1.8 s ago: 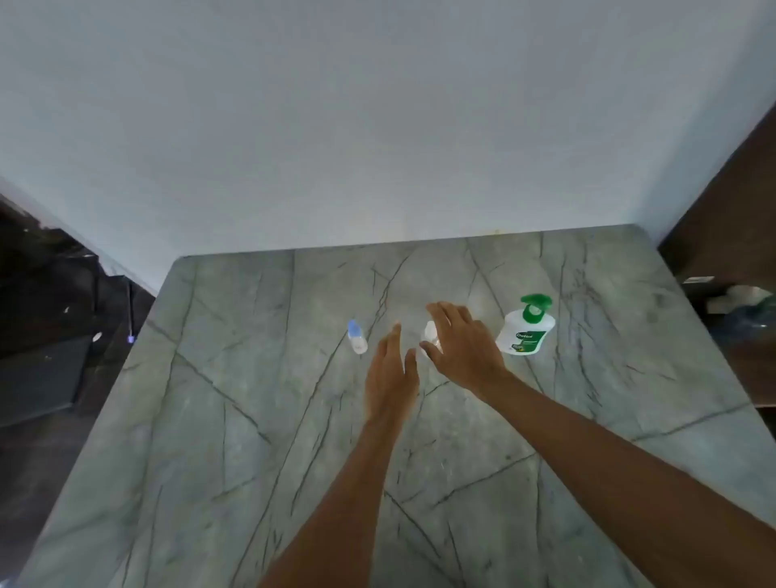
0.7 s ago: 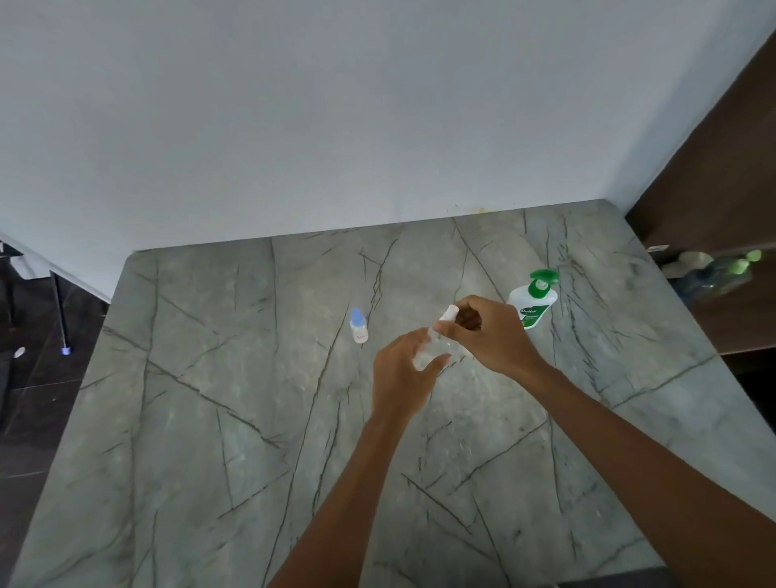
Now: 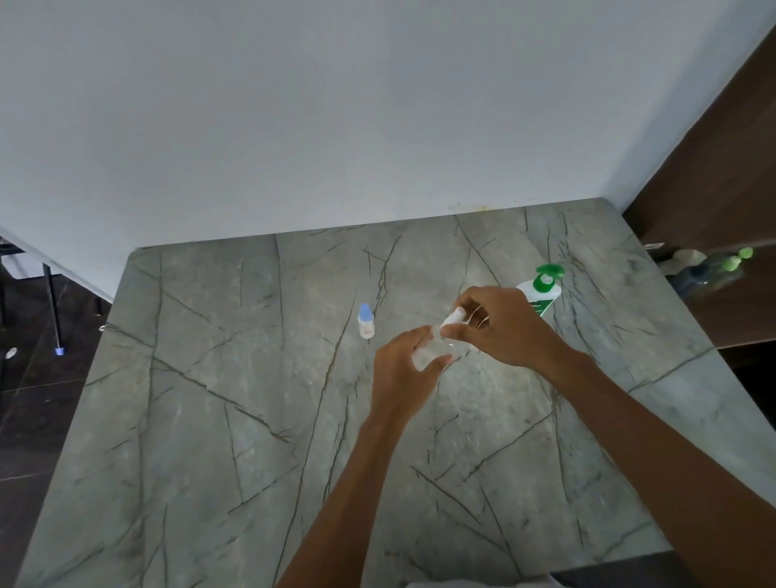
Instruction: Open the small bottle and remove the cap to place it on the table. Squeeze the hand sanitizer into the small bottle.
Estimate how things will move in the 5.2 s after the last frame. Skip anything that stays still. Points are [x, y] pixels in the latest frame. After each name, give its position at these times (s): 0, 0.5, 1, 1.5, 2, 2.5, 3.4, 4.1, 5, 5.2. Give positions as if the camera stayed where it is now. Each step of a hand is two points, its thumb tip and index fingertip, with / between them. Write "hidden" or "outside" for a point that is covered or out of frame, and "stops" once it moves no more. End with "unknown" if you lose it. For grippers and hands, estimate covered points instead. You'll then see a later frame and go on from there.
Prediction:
small clear plastic bottle: [430, 349] [440, 358] [448, 363] [448, 361] [446, 364] [443, 367] [435, 380] [443, 390] [466, 389] [466, 388]
white spray cap with tube: [453, 319] [467, 327] [475, 337] [474, 333] [473, 335] [502, 316] [498, 384] [491, 390] [534, 389] [540, 390]
left hand: [450, 353]/[431, 327] [462, 362]/[441, 333] [468, 368]/[447, 340] [470, 364]/[446, 336] [469, 366]/[447, 337] [466, 371]/[444, 345] [457, 381]/[432, 357] [464, 391]/[440, 367] [489, 392]/[467, 367] [489, 393]/[466, 367]
right hand: [440, 330]/[453, 315] [449, 339]/[461, 328] [467, 359]/[457, 336] [461, 360]/[458, 320] [460, 346]/[469, 322] [492, 331]/[490, 315] [494, 382]/[501, 382] [487, 388]/[494, 382] [528, 357]/[552, 360] [526, 394]/[540, 385]

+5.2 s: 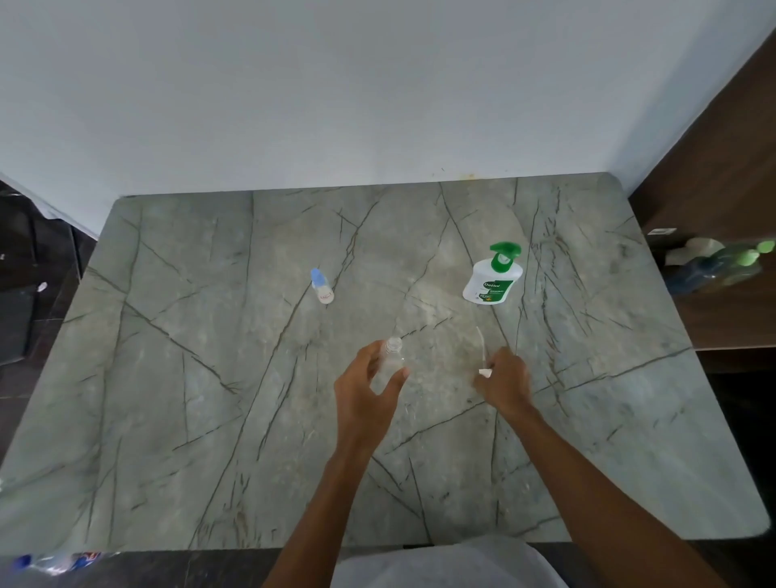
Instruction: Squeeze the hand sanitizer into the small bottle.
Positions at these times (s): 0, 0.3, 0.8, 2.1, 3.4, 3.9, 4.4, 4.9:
small clear plastic bottle: [388, 363] [378, 368] [339, 360] [341, 356] [366, 413] [380, 400] [369, 410] [370, 401]
white spray cap with tube: [486, 372] [448, 333] [378, 279] [362, 291] [362, 291] [362, 291] hidden hidden
white and green sanitizer pump bottle: [492, 279] [492, 279] [492, 279] [492, 279] [456, 379] [449, 402] [450, 406] [431, 427]
left hand: [409, 369]/[391, 342] [401, 374]/[382, 346] [360, 362]/[342, 337] [359, 363]/[342, 334] [384, 421]/[362, 393] [391, 407]/[371, 382] [382, 416]/[369, 399] [378, 408]/[377, 385]
right hand: [473, 375]/[490, 367] [443, 337]/[444, 327] [386, 281]/[375, 276] [466, 307]/[486, 286] [447, 380]/[473, 331] [442, 397]/[477, 360] [439, 399]/[471, 378] [407, 417]/[432, 382]

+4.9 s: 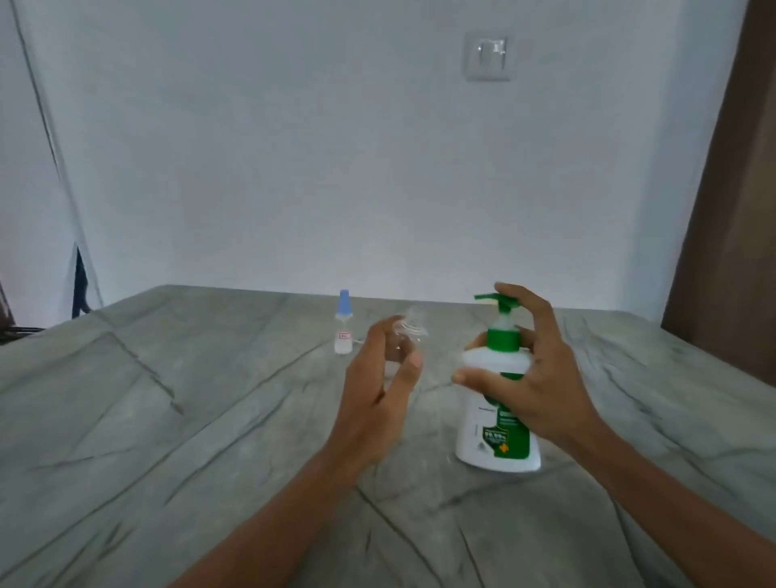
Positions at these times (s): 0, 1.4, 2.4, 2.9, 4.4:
small clear plastic bottle: [404, 348] [385, 346] stops
white and green sanitizer pump bottle: [500, 400] [478, 391] stops
left hand: [417, 349]/[415, 326] [401, 346]/[398, 322] [405, 348]/[400, 320] [412, 349]/[394, 321] [404, 345]/[392, 321]
right hand: [458, 375]/[496, 286] [410, 378]/[416, 311] stops

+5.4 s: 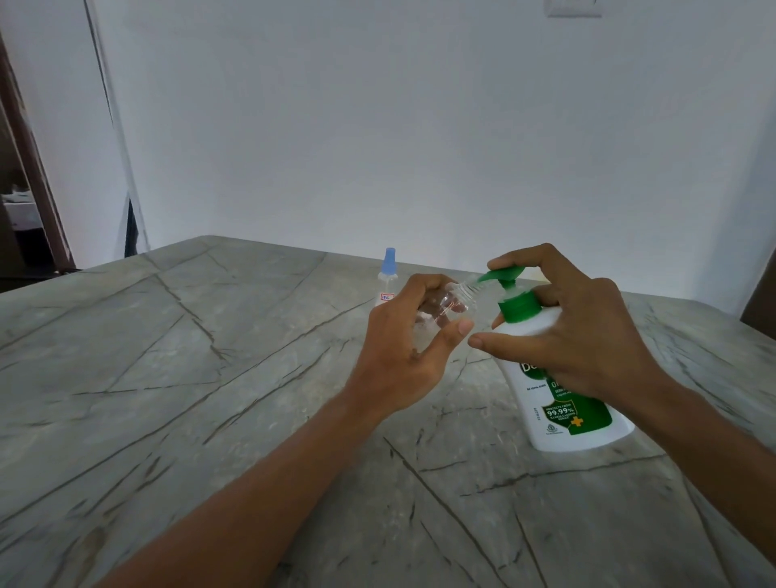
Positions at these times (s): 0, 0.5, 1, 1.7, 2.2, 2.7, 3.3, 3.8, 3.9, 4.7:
white and green sanitizer pump bottle: [557, 369] [556, 369] [563, 373] [570, 376] [572, 377] [572, 374] [572, 376] [573, 375] [574, 376] [567, 375]

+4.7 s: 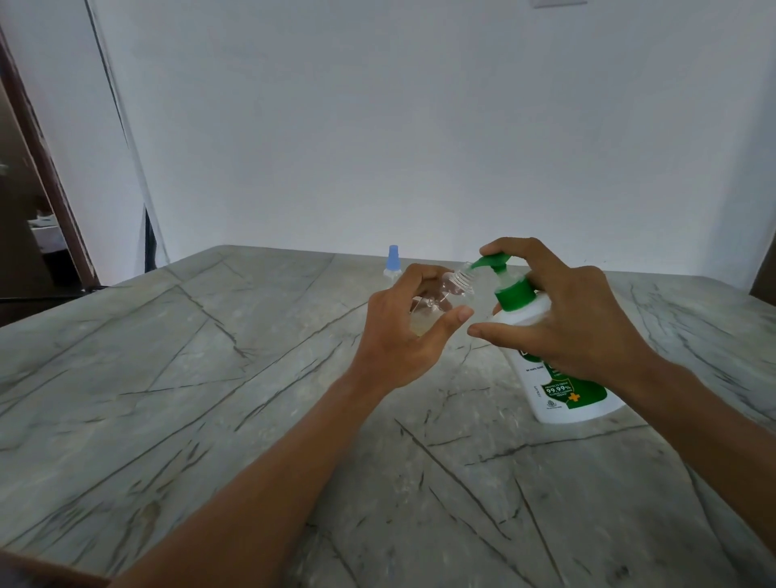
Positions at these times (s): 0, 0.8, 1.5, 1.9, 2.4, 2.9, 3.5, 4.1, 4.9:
right hand: [468, 334]/[484, 249] [474, 338]/[487, 261] [476, 339]/[485, 249] [473, 338]/[485, 258] [475, 338]/[492, 263] [474, 338]/[491, 264] [476, 336]/[493, 260] [473, 336]/[491, 264] [475, 340]/[485, 248]

